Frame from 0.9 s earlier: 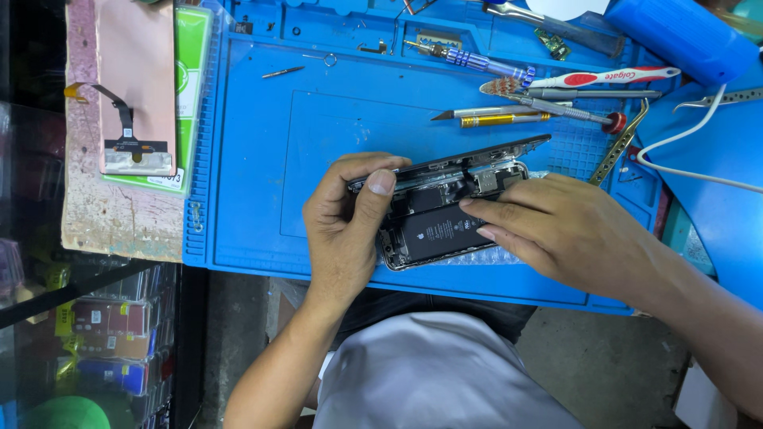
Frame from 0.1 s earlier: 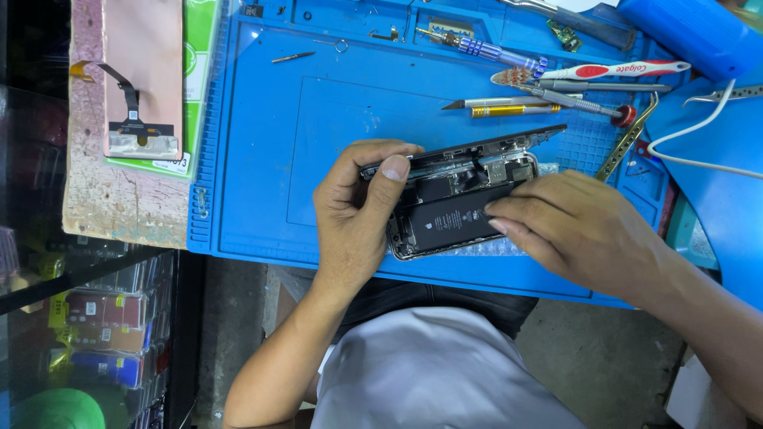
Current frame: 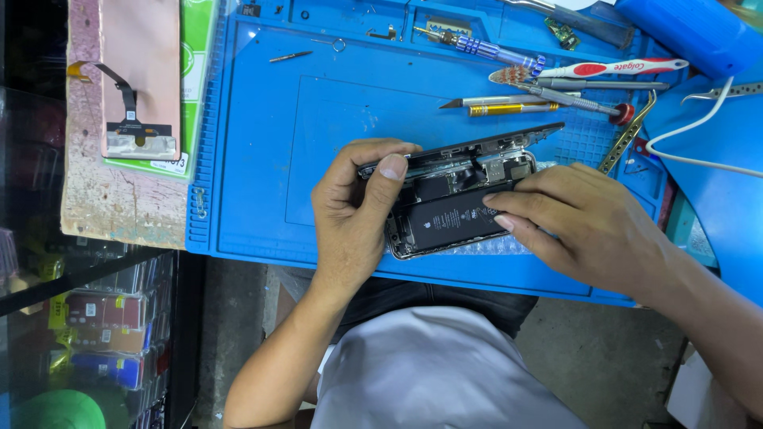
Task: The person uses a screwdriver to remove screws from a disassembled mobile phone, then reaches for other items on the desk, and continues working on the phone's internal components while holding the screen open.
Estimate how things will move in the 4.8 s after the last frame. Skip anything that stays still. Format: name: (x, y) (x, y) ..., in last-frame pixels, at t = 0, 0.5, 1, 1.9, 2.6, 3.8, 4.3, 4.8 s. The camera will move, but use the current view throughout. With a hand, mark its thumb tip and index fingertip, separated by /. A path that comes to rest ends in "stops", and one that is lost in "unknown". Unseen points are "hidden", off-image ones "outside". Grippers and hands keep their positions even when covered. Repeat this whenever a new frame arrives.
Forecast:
left hand: (396, 163)/(406, 152) (398, 161)/(407, 152) (401, 157)/(409, 147) (402, 148)/(412, 140) stops
right hand: (505, 232)/(496, 205) (509, 216)/(498, 185) (508, 207)/(501, 177) (523, 212)/(518, 184) (511, 216)/(510, 185) (473, 210)/(457, 186) (465, 237)/(452, 195) (441, 276)/(457, 193)

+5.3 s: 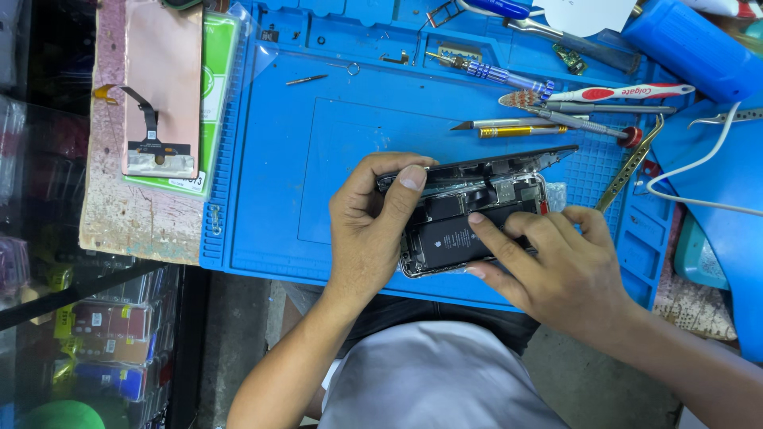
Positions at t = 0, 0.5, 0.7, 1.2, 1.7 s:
right hand: (475, 273)/(478, 223) (463, 278)/(470, 222) (461, 280)/(469, 223) (461, 278)/(466, 220) (580, 195)/(590, 179)

